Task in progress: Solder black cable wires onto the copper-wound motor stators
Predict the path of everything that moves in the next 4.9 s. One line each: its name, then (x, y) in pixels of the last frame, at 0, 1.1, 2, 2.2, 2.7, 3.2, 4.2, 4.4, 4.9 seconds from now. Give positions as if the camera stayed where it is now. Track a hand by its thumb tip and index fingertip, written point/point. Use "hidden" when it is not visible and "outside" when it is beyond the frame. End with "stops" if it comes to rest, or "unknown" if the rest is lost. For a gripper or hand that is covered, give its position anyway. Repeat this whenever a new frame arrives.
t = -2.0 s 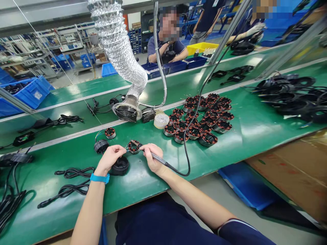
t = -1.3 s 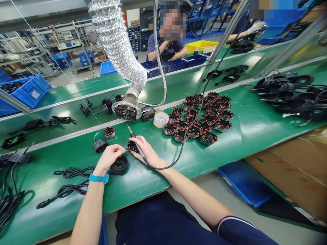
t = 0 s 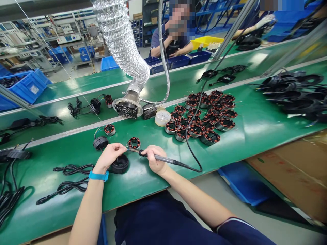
soldering iron: (157, 157) (159, 155) (160, 154) (161, 154) (158, 152) (140, 143) (142, 145) stops
black motor housing with cable: (119, 164) (119, 164) (121, 165) (122, 165) (124, 163) (125, 169) stops
left hand: (129, 148)/(124, 153) (129, 149)/(124, 153) (128, 148)/(125, 151) (128, 147)/(125, 151) (117, 139)/(114, 137) (129, 149)/(127, 155) (137, 151)/(128, 156) (139, 150)/(129, 154) (131, 152)/(128, 156)
right hand: (149, 150)/(141, 156) (151, 147)/(144, 152) (153, 145)/(145, 150) (153, 145)/(146, 149) (149, 143)/(143, 143) (133, 149)/(131, 134) (136, 152)/(134, 136) stops

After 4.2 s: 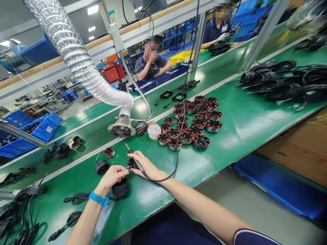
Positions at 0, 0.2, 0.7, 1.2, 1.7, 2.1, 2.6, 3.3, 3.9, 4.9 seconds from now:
black motor housing with cable: (121, 189) (121, 188) (119, 189) (118, 190) (119, 182) (120, 181) (117, 184) (116, 187) (119, 184) (115, 178)
left hand: (131, 170)/(126, 176) (133, 168)/(126, 174) (127, 171)/(126, 176) (124, 173)/(124, 178) (130, 167)/(125, 172) (130, 167)/(126, 170) (124, 170)/(122, 175) (123, 171)/(121, 177) (128, 165)/(126, 173) (121, 160)/(121, 166)
right hand: (133, 170)/(127, 156) (133, 170)/(128, 155) (133, 170)/(128, 155) (132, 171)/(128, 155) (132, 172)/(128, 156) (131, 173)/(128, 156) (131, 173)/(128, 156) (131, 172)/(127, 157) (131, 174)/(126, 158) (129, 175)/(127, 158)

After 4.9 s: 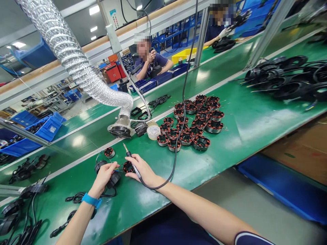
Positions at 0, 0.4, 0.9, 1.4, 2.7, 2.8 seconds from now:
soldering iron: (133, 165) (132, 167) (160, 158) (161, 155) stops
copper-wound stator: (128, 167) (118, 167) stops
black motor housing with cable: (113, 178) (105, 173) (104, 170) (104, 170) (103, 173) (103, 173)
black motor housing with cable: (101, 167) (100, 164) (99, 160) (97, 159) (95, 164) (95, 164)
left hand: (119, 161)/(120, 166) (109, 159)/(109, 162) (105, 154)/(103, 158) (98, 148)/(95, 152) (114, 165)/(113, 150) (113, 164)/(112, 149)
right hand: (127, 176)/(125, 158) (129, 173)/(124, 161) (152, 154)/(151, 155) (156, 151)/(151, 147) stops

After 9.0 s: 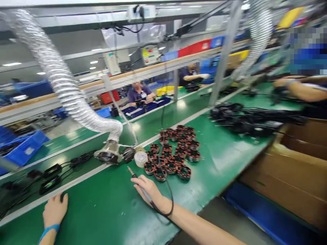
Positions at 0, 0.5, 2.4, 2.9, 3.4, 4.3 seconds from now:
soldering iron: (143, 189) (149, 185) (152, 139) (144, 144) stops
left hand: (67, 192)/(64, 193) (56, 211)/(55, 206) outside outside outside (106, 177)/(105, 183)
right hand: (137, 184)/(132, 180) (135, 187)/(132, 180) (142, 138)/(141, 145) unknown

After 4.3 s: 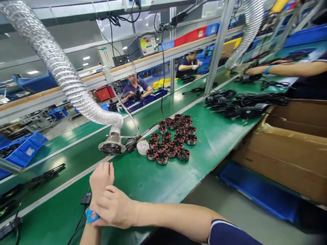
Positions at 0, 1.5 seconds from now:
left hand: (114, 164)/(113, 170) (60, 132)/(60, 132)
right hand: (88, 235)/(93, 209) (126, 193)/(125, 198)

